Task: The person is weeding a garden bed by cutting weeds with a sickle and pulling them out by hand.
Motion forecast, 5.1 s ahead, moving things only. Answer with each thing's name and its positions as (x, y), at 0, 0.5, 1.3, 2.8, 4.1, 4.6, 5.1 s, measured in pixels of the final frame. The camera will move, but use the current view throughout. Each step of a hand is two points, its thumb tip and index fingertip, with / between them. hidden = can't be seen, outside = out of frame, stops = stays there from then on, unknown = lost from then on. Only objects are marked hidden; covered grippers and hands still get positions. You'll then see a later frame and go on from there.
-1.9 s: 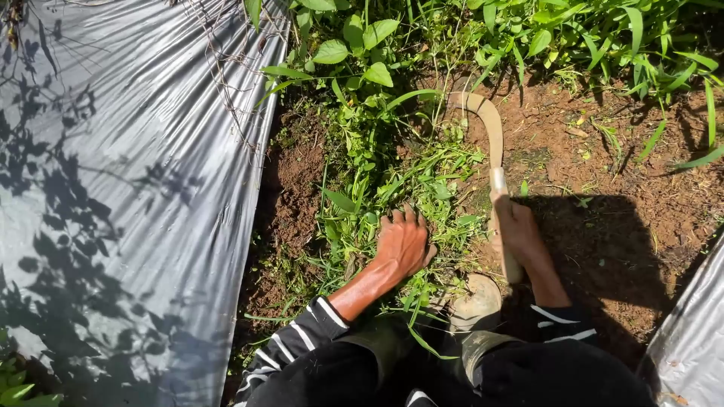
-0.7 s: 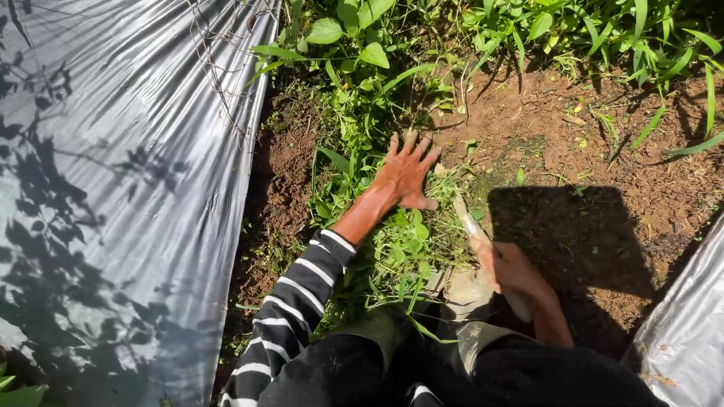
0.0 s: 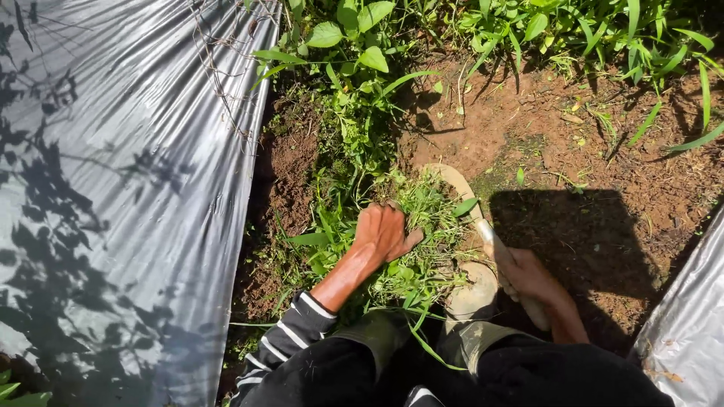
curved sickle with wooden handle: (480, 220) (530, 188) (494, 163) stops
left hand: (426, 230)/(388, 228) (404, 190)/(379, 151) (362, 149)/(361, 146) (386, 118)/(389, 114) (390, 149)/(421, 135) (347, 87)/(344, 74) (403, 144)/(404, 159)
right hand: (495, 250)/(500, 273) (529, 228)/(522, 250) (487, 187)/(485, 220) (486, 195)/(488, 217) (479, 196)/(483, 220) stops

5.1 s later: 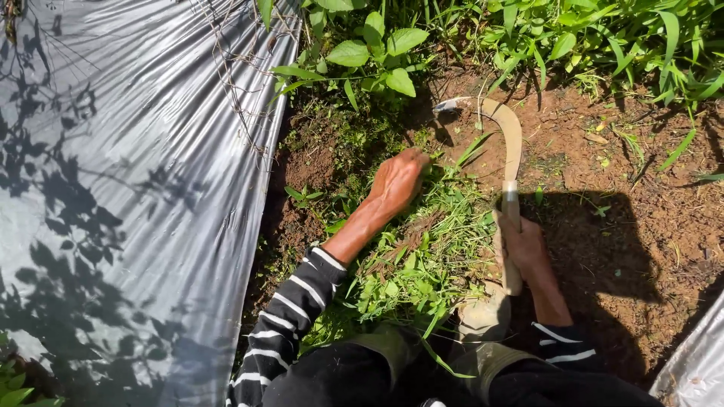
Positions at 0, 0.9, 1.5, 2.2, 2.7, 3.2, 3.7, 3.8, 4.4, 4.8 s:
curved sickle with wooden handle: (510, 182) (509, 187) (508, 182) (509, 183) (511, 178) (491, 136) (499, 135) stops
handful of leafy weeds: hidden (452, 66) (429, 111) (422, 124) (406, 53) (321, 75) (353, 88) (346, 68) (385, 98) (370, 81)
left hand: (419, 163)/(420, 178) (426, 76)/(432, 54) (423, 141)/(429, 134) (380, 132)/(389, 132) (370, 48)/(365, 65) (261, 89)/(269, 66) (308, 93)/(309, 88) (290, 83)/(292, 58) (342, 117)/(346, 92) (337, 103)/(338, 94)
right hand: (499, 217)/(499, 235) (501, 221)/(498, 238) (503, 225)/(501, 241) (493, 217)/(498, 240) (493, 217)/(500, 238) (471, 178)/(472, 199) (479, 179)/(476, 198) stops

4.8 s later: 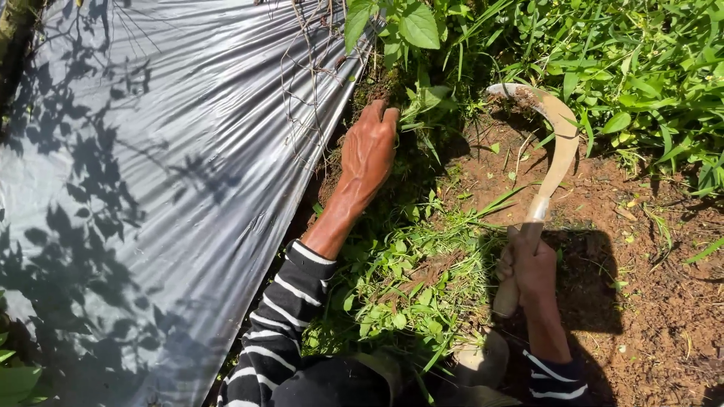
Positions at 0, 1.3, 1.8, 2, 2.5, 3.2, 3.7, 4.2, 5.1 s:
curved sickle with wooden handle: (542, 197) (532, 132) (479, 148) (472, 155) (507, 173) (531, 251) (658, 286) outside outside
handful of leafy weeds: (421, 111) (408, 72) (416, 86) (418, 91) (445, 148) (442, 211) (442, 211) (442, 211) hidden
dense clump of grassy weeds: hidden hidden hidden hidden hidden hidden (669, 115) (669, 115) outside
left hand: (387, 127)/(389, 119) (373, 77)/(379, 85) (391, 110)/(401, 105) (391, 112)/(403, 109) (424, 165)/(430, 163) (470, 300)/(491, 240) (446, 243)/(447, 236) (450, 243)/(437, 235) outside
right hand: (511, 230)/(506, 252) (517, 165)/(493, 187) (477, 188)/(461, 204) (472, 190)/(464, 217) (493, 217)/(479, 234) (518, 279)/(513, 308) (608, 305)/(597, 326) outside (690, 272)/(694, 271)

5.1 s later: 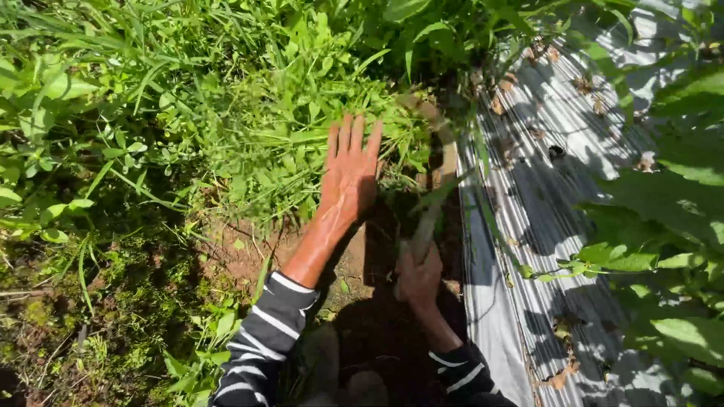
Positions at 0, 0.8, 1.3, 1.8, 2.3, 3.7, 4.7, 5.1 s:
curved sickle with wooden handle: (439, 192) (501, 220) (471, 199) (496, 212) (455, 214) (453, 194) (478, 178) (448, 176)
dense clump of grassy weeds: (328, 136) (331, 145) (325, 155) (315, 150) (314, 156) (309, 156) stops
left hand: (382, 152)/(381, 120) (355, 152)/(363, 158) (365, 170)/(363, 164) (352, 193)/(351, 163) (349, 185)/(349, 177) (333, 171)/(325, 163) (326, 179)/(326, 178) (322, 181)/(322, 181)
right hand: (413, 252)/(416, 246) (436, 262)/(430, 276) (437, 243)/(433, 256) (437, 250)/(442, 260) (427, 251)/(429, 264) (424, 229)/(423, 244) (432, 214)/(429, 214) (414, 214)/(418, 229)

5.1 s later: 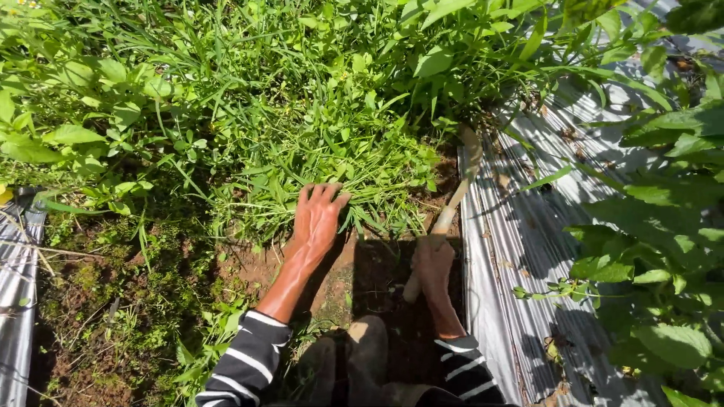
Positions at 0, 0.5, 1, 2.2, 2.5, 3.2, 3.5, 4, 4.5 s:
curved sickle with wooden handle: (452, 206) (447, 221) (453, 199) (440, 209) (437, 197) (444, 208) (457, 219) (434, 229) (462, 276)
dense clump of grassy weeds: (330, 179) (324, 182) (324, 183) (324, 178) (325, 180) (324, 181) (322, 184) (321, 185) (326, 200)
left hand: (343, 199)/(342, 199) (342, 201)/(343, 205) (344, 198)/(339, 203) (342, 193)/(337, 193) (343, 197)/(337, 196) (342, 197)/(338, 195) (341, 205)/(331, 201) (343, 211)/(335, 205) (401, 236)/(407, 210)
right hand: (420, 237)/(423, 251) (418, 253)/(416, 264) (421, 231)/(423, 238) (414, 240)/(416, 244) (415, 234)/(416, 239) (418, 237)/(419, 249) (422, 245)/(424, 256) (410, 260)/(410, 272) (430, 303)/(430, 311)

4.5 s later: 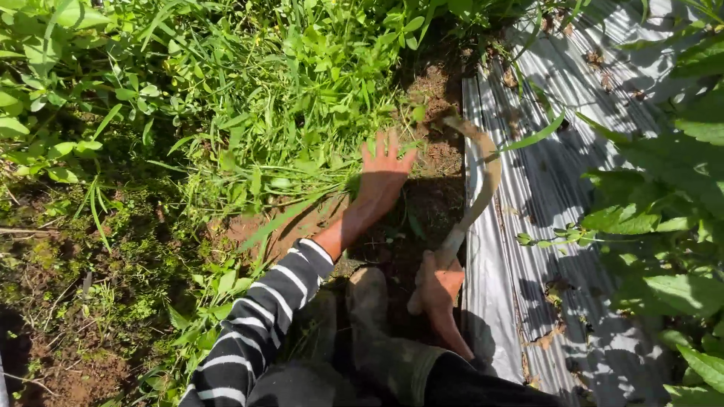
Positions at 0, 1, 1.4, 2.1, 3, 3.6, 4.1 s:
curved sickle with wooden handle: (463, 225) (433, 209) (440, 216) (434, 195) (443, 134) (427, 155) (431, 125)
dense clump of grassy weeds: (311, 147) (306, 135) (294, 131) (288, 135) (275, 137) (297, 141) (307, 164)
left hand: (396, 184)/(403, 155) (365, 158)/(366, 165) (347, 158)/(351, 166) (342, 167)/(350, 169) (326, 177)/(339, 177) (319, 187)/(349, 160) (345, 225)/(357, 211)
right hand: (428, 254)/(428, 262) (408, 245)/(408, 253) (411, 243)/(410, 252) (409, 229)/(411, 237) (407, 170)/(410, 180) (396, 188)/(397, 199) (396, 158)/(398, 157)

